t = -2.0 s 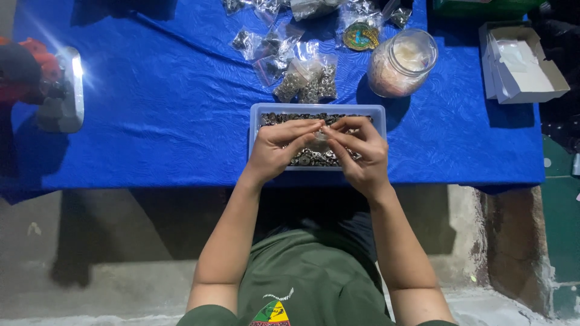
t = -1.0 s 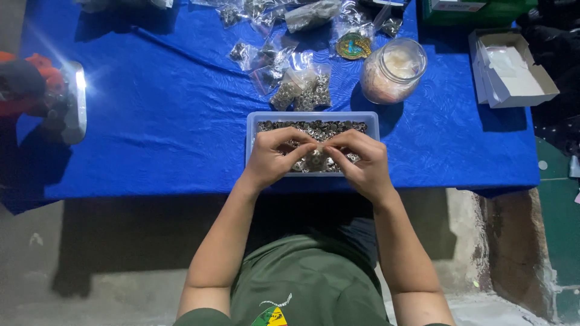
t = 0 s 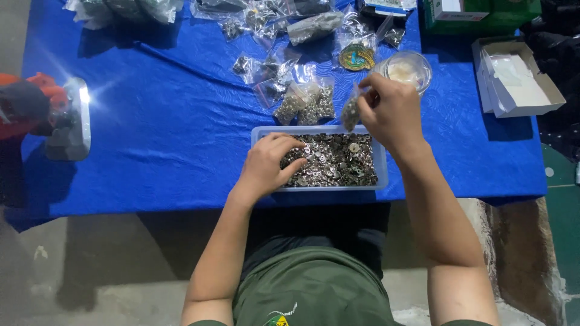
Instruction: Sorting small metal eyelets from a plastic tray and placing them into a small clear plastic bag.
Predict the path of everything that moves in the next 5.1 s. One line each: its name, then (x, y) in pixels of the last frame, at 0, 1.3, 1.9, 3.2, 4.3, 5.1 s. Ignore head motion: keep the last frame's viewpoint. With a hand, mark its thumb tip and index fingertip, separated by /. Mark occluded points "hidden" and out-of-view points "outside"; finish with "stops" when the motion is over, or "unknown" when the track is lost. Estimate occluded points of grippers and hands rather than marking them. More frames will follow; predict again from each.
small clear bag filled with eyelets: (351, 110) hidden hidden (340, 100) stops
small clear zip bag: hidden hidden hidden (321, 178) (313, 184) (310, 204)
left hand: (303, 161)/(303, 148) (405, 88)/(418, 77) (400, 64)/(421, 63) (313, 169)/(325, 164) (325, 210)/(325, 208) (318, 222)/(324, 219)
right hand: (362, 94)/(360, 89) (395, 152)/(393, 152) (391, 151)/(389, 155) (327, 195)/(336, 167) (328, 208)/(328, 196) (315, 223)/(318, 215)

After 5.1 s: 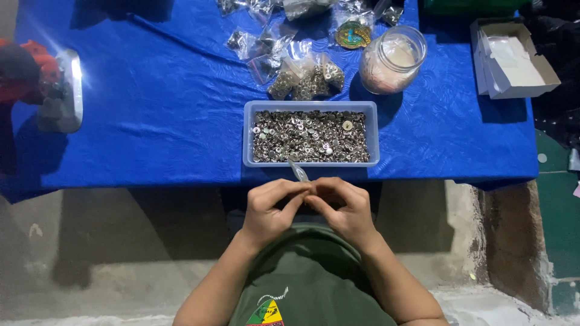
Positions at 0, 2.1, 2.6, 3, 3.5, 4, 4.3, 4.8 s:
small clear zip bag: (300, 174) (299, 163) (301, 157) (307, 149) (308, 148) (322, 154) (325, 159) (319, 152)
right hand: (306, 194)/(309, 186) (317, 162)/(317, 166) (319, 158)/(318, 161) (325, 152)/(322, 154) (327, 156)/(322, 145) (329, 166)/(328, 162) (336, 163)/(327, 167) (330, 161)/(335, 158)

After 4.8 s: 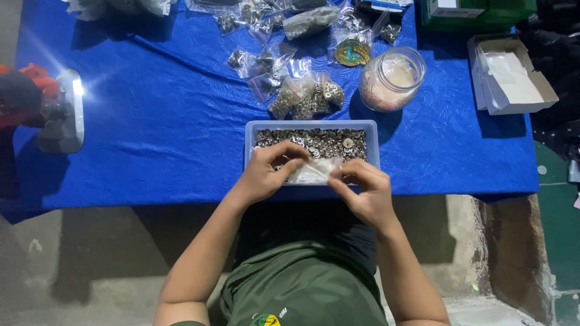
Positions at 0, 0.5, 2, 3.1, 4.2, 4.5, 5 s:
small clear zip bag: (317, 170) (318, 170) (313, 165) (310, 168) (299, 155) (300, 157) (299, 160)
left hand: (303, 163)/(310, 156) (297, 190)/(292, 181) (327, 179)/(326, 146) (326, 179)/(325, 148) (309, 159)/(309, 149) (310, 165)/(310, 151) (309, 169)/(308, 152)
right hand: (329, 180)/(333, 176) (335, 168)/(337, 170) (325, 162)/(322, 168) (328, 163)/(314, 160) (313, 174)/(312, 165) (319, 166)/(316, 161) (322, 159)/(321, 153)

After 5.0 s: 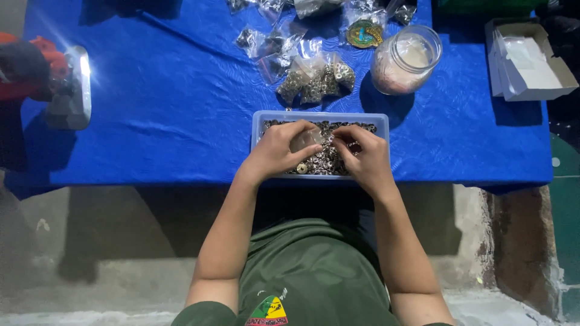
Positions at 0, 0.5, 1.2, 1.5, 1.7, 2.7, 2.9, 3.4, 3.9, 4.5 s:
small clear zip bag: (307, 140) (306, 142) (306, 144) (311, 149) (313, 153) (295, 134) stops
left hand: (318, 150)/(317, 132) (318, 153)/(316, 133) (318, 156)/(316, 134) (323, 162)/(323, 137) (325, 166)/(325, 141) (307, 137)/(303, 129) (308, 140)/(303, 130) stops
right hand: (331, 140)/(331, 133) (323, 156)/(321, 149) (338, 138)/(333, 132) (331, 151)/(331, 144) (327, 155)/(322, 148) (316, 151)/(313, 141) (331, 148)/(330, 140) (344, 140)/(338, 131) stops

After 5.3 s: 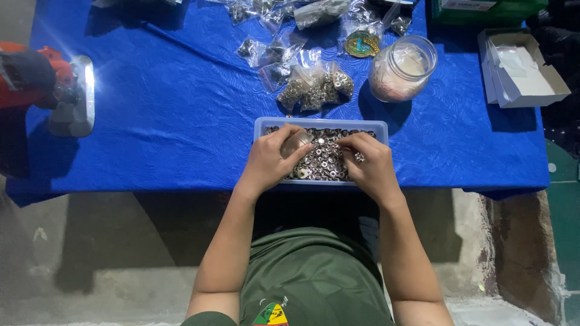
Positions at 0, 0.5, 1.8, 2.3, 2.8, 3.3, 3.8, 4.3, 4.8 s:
small clear zip bag: (297, 142) (296, 140) (300, 145) (300, 144) (267, 140) (256, 149) (248, 142) (260, 130) (313, 138)
plastic tray of metal eyelets: (321, 152) (321, 152) (321, 152) (321, 152) (318, 152) (320, 153) (313, 144) stops
left hand: (311, 149)/(304, 135) (309, 144)/(303, 133) (311, 157)/(307, 132) (311, 156)/(307, 132) (284, 137)/(279, 119) (246, 129)/(250, 120) (238, 123)/(243, 114) (271, 117)/(265, 105) (322, 147)/(325, 128)
right hand: (343, 149)/(335, 144) (313, 153)/(305, 137) (345, 144)/(334, 136) (344, 144)/(337, 135) (378, 138)/(383, 128) (392, 145)/(386, 121) (381, 140)/(382, 110) (376, 132)/(393, 109) (342, 157)/(338, 140)

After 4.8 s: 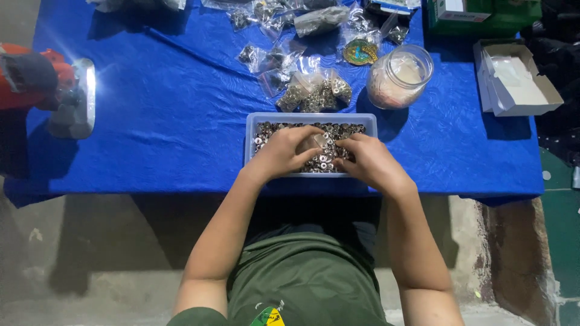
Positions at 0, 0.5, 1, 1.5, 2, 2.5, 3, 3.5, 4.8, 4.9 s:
left hand: (319, 152)/(322, 133) (313, 143)/(313, 126) (311, 144)/(310, 127) (311, 145)/(310, 128) (311, 145)/(310, 128) (311, 147)/(310, 128) (317, 157)/(321, 134) (316, 159)/(322, 134) (314, 150)/(315, 127) (314, 150)/(315, 128)
right hand: (339, 162)/(336, 146) (336, 139)/(326, 133) (329, 140)/(323, 130) (335, 138)/(325, 130) (333, 138)/(326, 127) (333, 137)/(330, 126) (331, 145)/(324, 136) (322, 151)/(323, 146) (320, 159)/(317, 153) (322, 157)/(318, 151)

